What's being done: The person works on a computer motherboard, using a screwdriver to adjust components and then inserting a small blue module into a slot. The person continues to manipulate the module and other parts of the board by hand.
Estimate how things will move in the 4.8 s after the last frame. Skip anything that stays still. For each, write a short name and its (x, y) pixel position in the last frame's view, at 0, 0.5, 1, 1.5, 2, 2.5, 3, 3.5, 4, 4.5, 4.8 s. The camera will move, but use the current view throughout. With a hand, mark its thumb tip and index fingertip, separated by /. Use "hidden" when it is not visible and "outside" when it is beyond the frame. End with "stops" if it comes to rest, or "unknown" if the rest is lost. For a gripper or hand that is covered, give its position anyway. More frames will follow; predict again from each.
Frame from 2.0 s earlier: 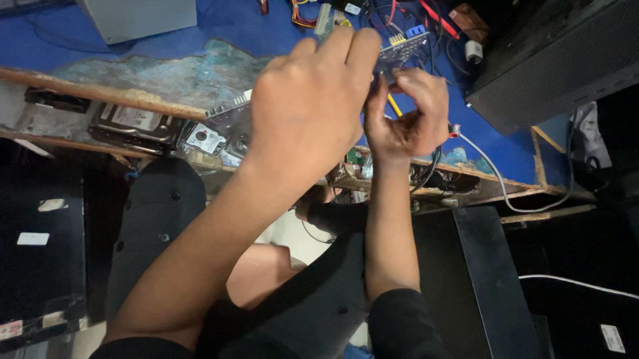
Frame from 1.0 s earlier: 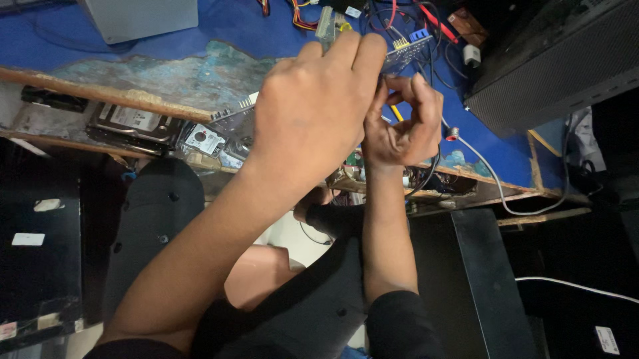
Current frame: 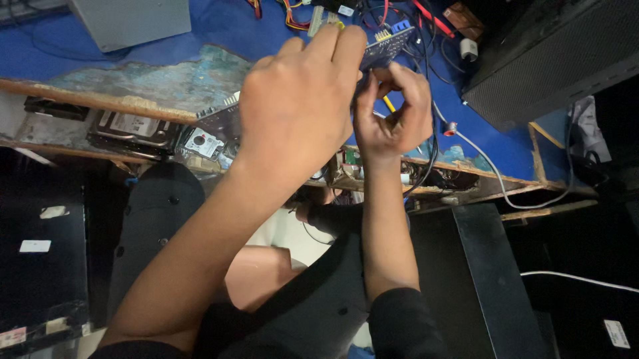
blue computer motherboard: (310, 104) (313, 106) (313, 105) (314, 105) (305, 98) (282, 90) (269, 93) (296, 112) (307, 87) (314, 99) (315, 97)
metal tweezers: hidden hidden hidden hidden hidden hidden hidden hidden (380, 115) (360, 100) (357, 92)
left hand: (348, 80)/(342, 53) (351, 88)/(345, 58) (356, 78)/(348, 57) (361, 81)/(346, 59) (350, 80)/(341, 45) (338, 81)/(312, 38) (318, 73)/(277, 49) (345, 91)/(327, 44) (318, 70)/(274, 41) (311, 77)/(271, 42) (315, 81)/(271, 53)
right hand: (376, 71)/(397, 63) (376, 75)/(383, 77) (377, 74)/(386, 79) (376, 74)/(383, 76) (382, 77)/(403, 57) (358, 78)/(355, 67) (335, 71)/(339, 57) (369, 86)/(365, 66) (413, 60)/(406, 49) (358, 113)/(364, 95) (373, 75)/(382, 66)

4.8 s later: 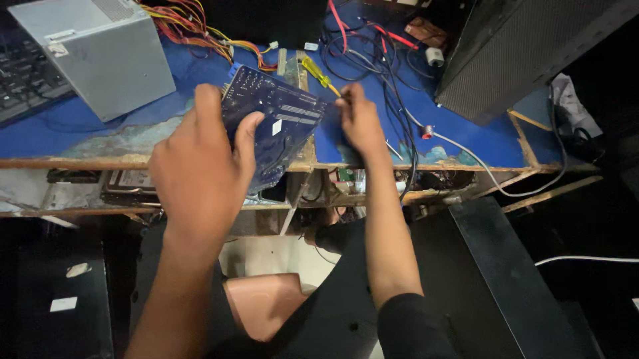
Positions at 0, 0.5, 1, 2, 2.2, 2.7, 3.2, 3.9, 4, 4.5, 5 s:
blue computer motherboard: (262, 130) (257, 125) (253, 124) (254, 129) (252, 130) (256, 136) (256, 137) (254, 134) stops
metal tweezers: (323, 116) (298, 102) (294, 97) (283, 100) (278, 102) (275, 107) (273, 107) (268, 104) (269, 107) (266, 110) (264, 106)
left hand: (259, 117)/(216, 103) (259, 112)/(227, 84) (260, 112)/(225, 78) (260, 111)/(217, 79) (258, 118)/(235, 90) (257, 124)/(248, 108) (258, 122)/(246, 109) (249, 118)/(242, 105) (253, 119)/(242, 108) (243, 122)/(239, 112) (236, 122)/(235, 110)
right hand: (339, 98)/(345, 89) (305, 103)/(305, 95) (309, 98)/(301, 89) (296, 102)/(290, 92) (287, 102)/(286, 97) (273, 109)/(282, 102) (272, 106)/(284, 101) (280, 103)/(282, 98) (273, 103)/(281, 100) (278, 111)/(279, 103) (266, 105)/(278, 101)

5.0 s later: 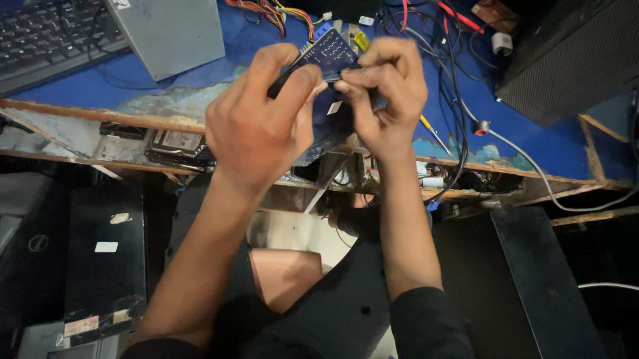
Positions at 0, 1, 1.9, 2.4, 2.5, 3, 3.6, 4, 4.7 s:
blue computer motherboard: (319, 108) (311, 104) (308, 113) (323, 144) (322, 164) (295, 171) (250, 123) (250, 129) (253, 118)
metal tweezers: (335, 78) (330, 77) (344, 91) (392, 83) (392, 87) (390, 106) stops
left hand: (307, 92)/(310, 78) (305, 88)/(303, 67) (311, 100)/(274, 50) (312, 167)/(288, 156) (308, 177)/(300, 181) (311, 212)/(313, 207) (247, 193)/(203, 179) (237, 187)/(237, 166) (260, 196)/(270, 180)
right hand: (337, 78)/(352, 74) (331, 73)/(344, 66) (353, 88)/(367, 94) (406, 83)/(410, 79) (409, 70)/(412, 71) (362, 204)/(330, 176) (283, 168)/(276, 145) (284, 179)/(262, 150) (248, 175)/(243, 163)

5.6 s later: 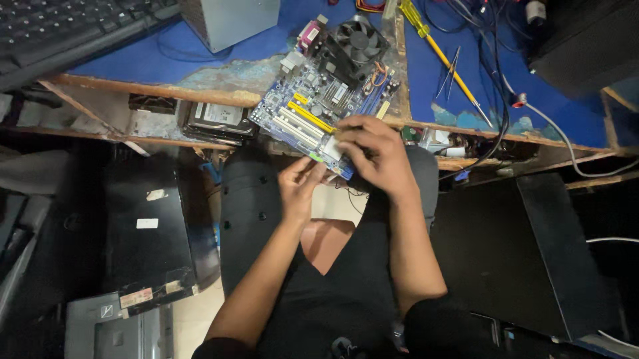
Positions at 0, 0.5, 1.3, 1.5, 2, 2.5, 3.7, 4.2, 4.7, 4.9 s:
blue computer motherboard: (327, 98) (331, 93) (332, 96) (330, 96) (330, 95) (333, 95) (404, 68) (360, 64) (340, 73) (339, 71)
left hand: (321, 167)/(323, 155) (320, 164)/(322, 157) (328, 165)/(331, 156) (331, 164)/(335, 154) (331, 164)/(334, 154) (327, 165)/(323, 151) (405, 89)/(397, 87) (353, 107)/(347, 105) (324, 131)/(315, 121) (326, 133)/(318, 124)
right hand: (341, 146)/(337, 138) (326, 151)/(330, 142) (358, 145)/(358, 136) (355, 151)/(352, 140) (354, 150)/(353, 140) (395, 141)/(382, 120) (408, 84)/(424, 72) (361, 105)/(381, 85) (343, 130)/(365, 109) (347, 128)/(364, 110)

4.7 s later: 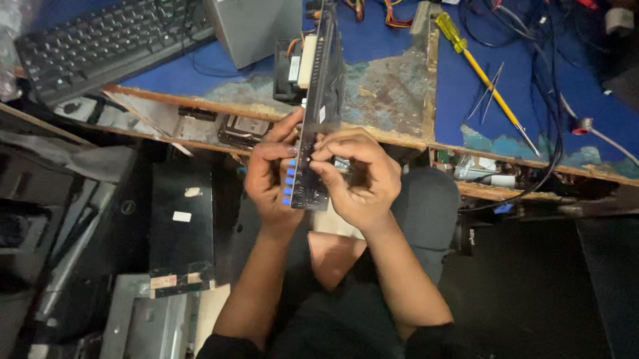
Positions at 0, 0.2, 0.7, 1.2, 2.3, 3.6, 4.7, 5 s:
blue computer motherboard: (315, 108) (316, 105) (320, 107) (323, 105) (328, 108) (331, 104) (334, 107) (341, 106)
left hand: (293, 164)/(294, 151) (295, 165)/(297, 154) (312, 164)/(309, 160) (313, 160)/(312, 160) (318, 166)/(316, 160) (322, 166)/(317, 158) (326, 170)/(321, 156) (330, 169)/(324, 158)
right hand: (313, 164)/(334, 146) (320, 163)/(336, 146) (332, 166)/(350, 152) (334, 166)/(347, 149) (336, 165)/(347, 142) (339, 163)/(346, 140) (340, 165)/(348, 135) (344, 166)/(354, 136)

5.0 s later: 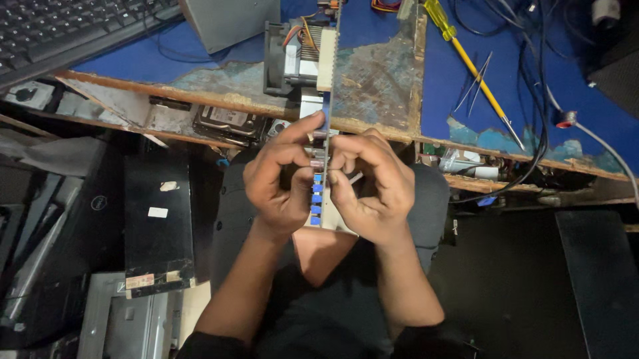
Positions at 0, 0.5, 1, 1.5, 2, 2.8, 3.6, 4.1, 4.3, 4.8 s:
right hand: (330, 167)/(340, 135) (332, 166)/(339, 139) (331, 166)/(340, 134) (330, 169)/(345, 134) (323, 175)/(337, 143) (330, 168)/(342, 138) (334, 167)/(359, 134) (331, 166)/(343, 143) (326, 165)/(333, 159) (324, 166)/(335, 158)

